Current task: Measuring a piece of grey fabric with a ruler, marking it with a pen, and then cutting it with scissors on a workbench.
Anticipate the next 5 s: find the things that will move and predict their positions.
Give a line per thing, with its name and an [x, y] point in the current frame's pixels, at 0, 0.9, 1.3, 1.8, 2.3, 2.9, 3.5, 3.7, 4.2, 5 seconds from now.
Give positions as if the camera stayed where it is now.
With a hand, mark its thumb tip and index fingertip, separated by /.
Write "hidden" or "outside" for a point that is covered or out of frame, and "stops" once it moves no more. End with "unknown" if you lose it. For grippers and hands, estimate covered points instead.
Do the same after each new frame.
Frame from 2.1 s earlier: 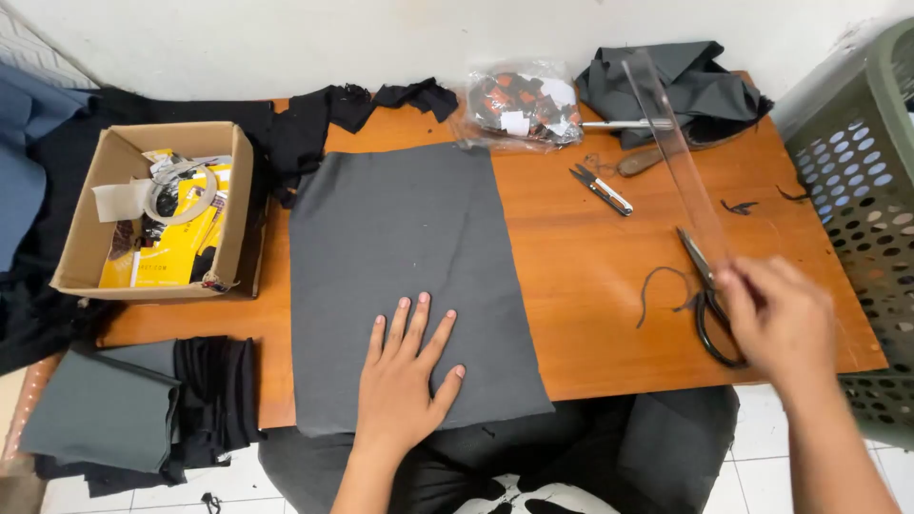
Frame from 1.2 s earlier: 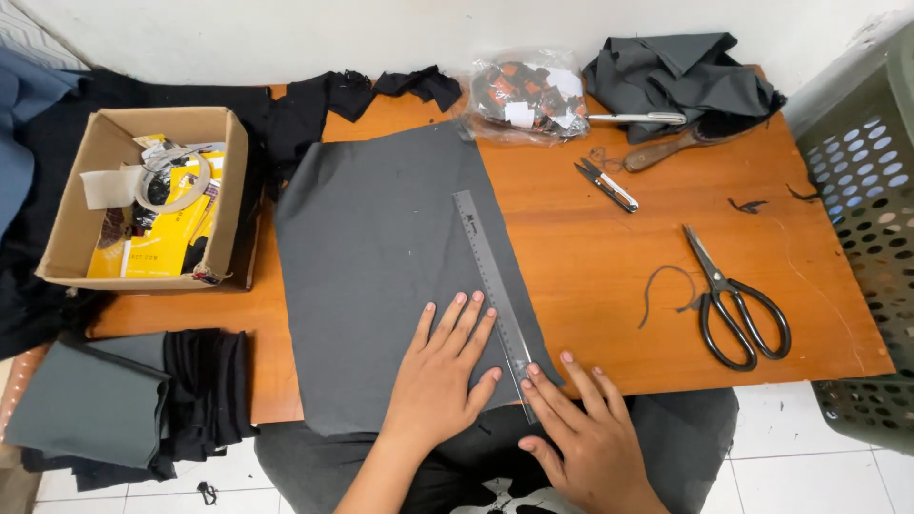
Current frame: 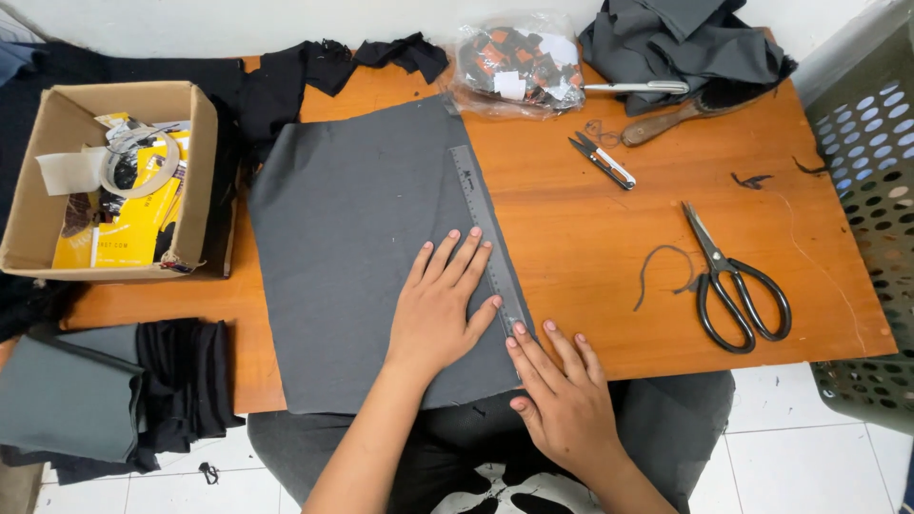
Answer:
left hand: [497, 297]/[489, 242] [500, 295]/[491, 242] [501, 295]/[493, 241] [501, 295]/[491, 239] [502, 295]/[492, 240] [510, 302]/[495, 243] [515, 312]/[500, 251] stops
right hand: [511, 398]/[507, 341] [514, 400]/[509, 341] [515, 400]/[510, 341] [515, 400]/[511, 339] [552, 398]/[546, 359] [541, 387]/[543, 365] [544, 384]/[544, 379] stops

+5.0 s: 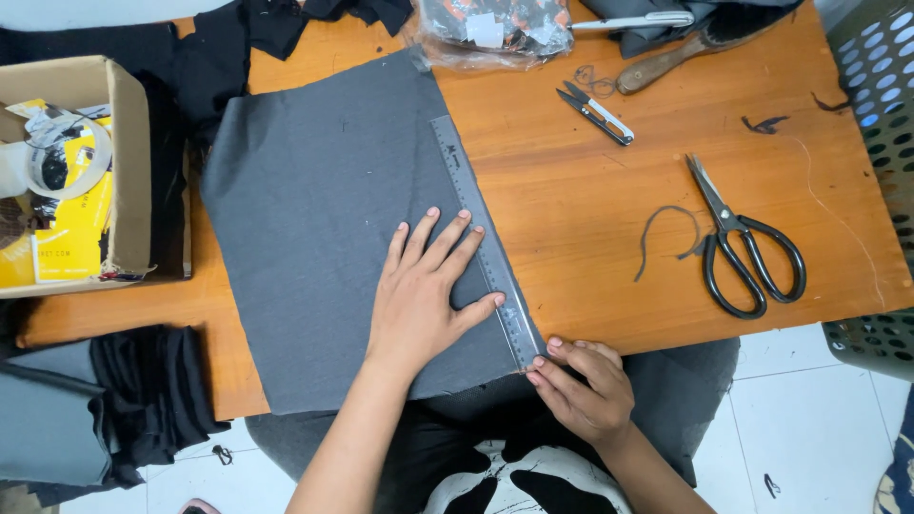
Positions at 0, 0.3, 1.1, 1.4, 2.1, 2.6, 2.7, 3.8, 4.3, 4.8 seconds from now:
silver pen: [633, 21] [633, 21] [633, 21] [633, 21] [611, 32] [508, 148] [476, 90] [503, 77] [500, 75] [502, 90]
left hand: [501, 296]/[481, 229] [501, 295]/[480, 230] [490, 250]/[478, 210] [491, 251]/[462, 166] [484, 254]/[455, 166] [483, 254]/[453, 168] [485, 255]/[451, 166] [488, 252]/[451, 147] [487, 259]/[453, 141] [489, 257]/[455, 136]
right hand: [531, 369]/[536, 363] [530, 370]/[537, 362] [528, 367]/[544, 377] [603, 153]/[614, 115] [617, 50]/[619, 31] [500, 123]/[475, 103] [488, 130]/[479, 89] [467, 113]/[470, 109] [458, 103]/[469, 113] [470, 144]/[484, 149]

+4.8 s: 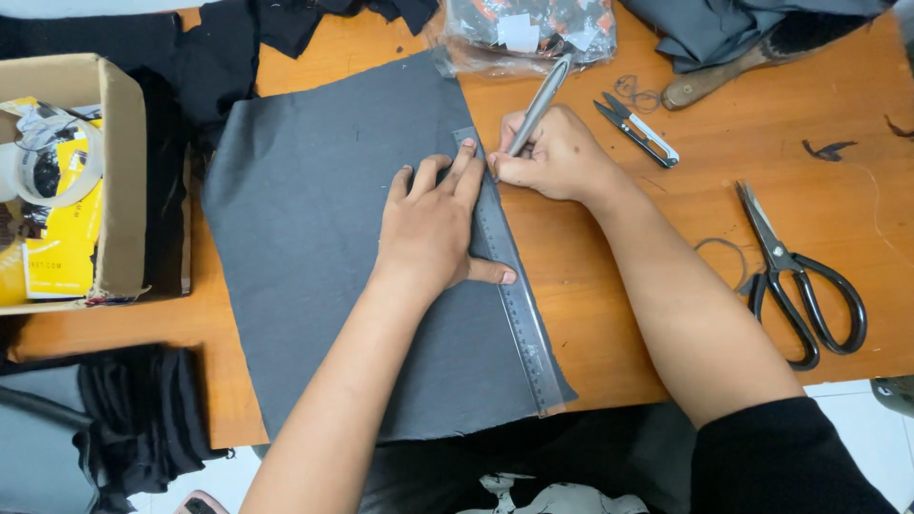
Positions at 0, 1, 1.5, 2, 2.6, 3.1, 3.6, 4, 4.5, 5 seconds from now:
silver pen: [538, 109] [555, 178] [570, 190] [571, 183] [566, 167] [568, 175] [572, 205] [579, 218] [582, 252] [595, 292]
left hand: [512, 286]/[480, 152] [509, 285]/[475, 170] [508, 288]/[474, 175] [508, 287]/[475, 174] [508, 288]/[475, 174] [512, 286]/[478, 165] stops
right hand: [496, 163]/[512, 170] [511, 225]/[521, 224] [514, 223]/[530, 230] [513, 218]/[525, 222] [504, 186]/[507, 192] [505, 189]/[510, 199] [519, 238]/[537, 252] [519, 244]/[533, 266] [527, 277]/[544, 297] [536, 313]/[556, 330]

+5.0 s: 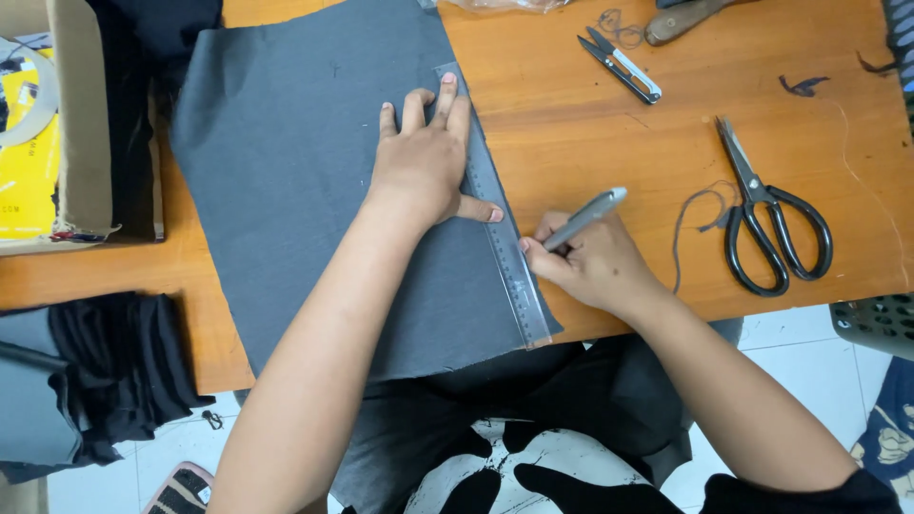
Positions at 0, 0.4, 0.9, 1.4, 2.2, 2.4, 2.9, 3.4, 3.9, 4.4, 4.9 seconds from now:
grey fabric sheet: [351, 186] [352, 186] [351, 188] [358, 205] [359, 225] [362, 244] [366, 241] [371, 245] [369, 256] [379, 251] [393, 264]
clear plastic ruler: [493, 204] [493, 204] [493, 205] [590, 158] [620, 124] [616, 124] [633, 142] stops
silver pen: [581, 220] [587, 258] [679, 352] [634, 356] [653, 280] [647, 280] [633, 264] stops
small thread snips: [621, 66] [621, 66] [621, 66] [621, 66] [621, 66] [621, 66] [621, 66] [621, 66] [644, 42] [579, 376] [553, 405]
left hand: [498, 226]/[463, 97] [498, 226]/[462, 98] [499, 225]/[465, 97] [487, 189]/[452, 108] [462, 209]/[456, 178] [494, 417]/[481, 471] [479, 358]/[511, 365] [495, 359]/[515, 377] [500, 360]/[507, 388] [513, 368]/[525, 380] [534, 377]/[535, 381]
right hand: [523, 245]/[543, 262] [536, 285]/[555, 301] [606, 344]/[583, 335] [595, 352]/[625, 330] [658, 268]/[644, 231] [676, 282]/[627, 239] [705, 361]/[706, 335] [703, 254]/[699, 225] [682, 77]/[674, 68] [588, 385]/[561, 389] [561, 403]/[534, 419]

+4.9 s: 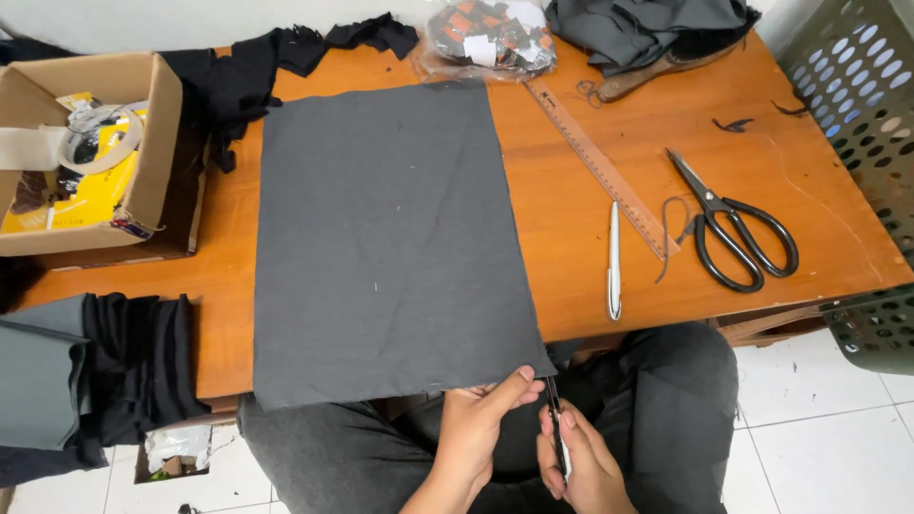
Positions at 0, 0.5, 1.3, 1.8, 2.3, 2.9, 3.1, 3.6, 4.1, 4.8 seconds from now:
grey fabric sheet: [391, 240] [391, 240] [398, 242] [400, 243] [399, 246] [401, 246] [403, 251] stops
left hand: [529, 369]/[532, 376] [536, 377]/[537, 379] [538, 383]/[541, 392] [538, 383]/[544, 392] [540, 386]/[543, 397] [541, 390]/[545, 397] [543, 391]/[544, 426] [545, 395]/[547, 427] [546, 394]/[547, 434] [546, 398]/[533, 433]
right hand: [562, 410]/[537, 435] [559, 406]/[545, 438] [560, 407]/[548, 446] [563, 414]/[551, 450] [562, 416]/[552, 453] [563, 416]/[551, 454] [561, 413]/[552, 452] [566, 413]/[550, 450] [568, 415]/[552, 455] [568, 423]/[553, 462]

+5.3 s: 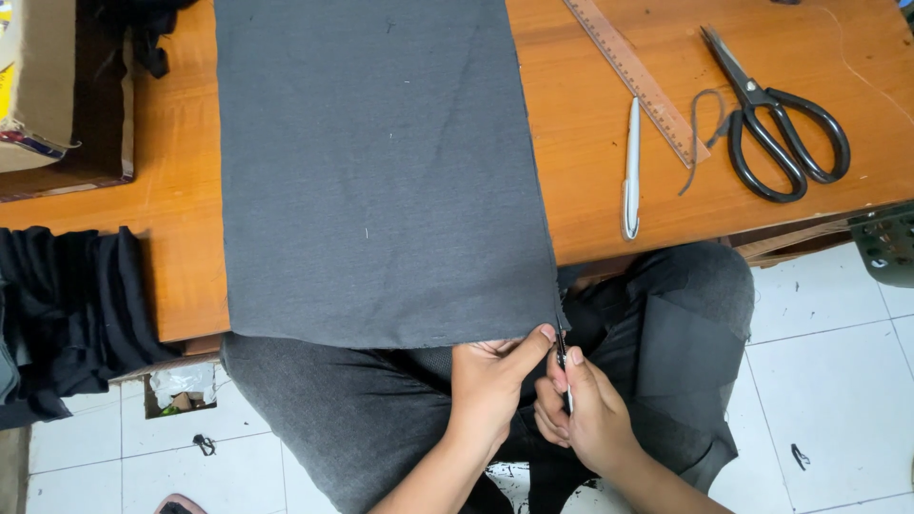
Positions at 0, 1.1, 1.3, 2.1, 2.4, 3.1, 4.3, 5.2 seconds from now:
grey fabric sheet: [380, 160] [385, 165] [382, 168] [385, 170] [387, 172] [389, 171] [392, 177] [395, 181]
small thread snips: [564, 364] [565, 360] [565, 360] [567, 357] [568, 356] [568, 351] stops
left hand: [551, 327]/[543, 362] [553, 334]/[556, 369] [552, 335]/[556, 376] [557, 340]/[558, 372] [557, 342]/[559, 374] [556, 337]/[562, 374] [557, 344]/[560, 374] [559, 352]/[563, 376]

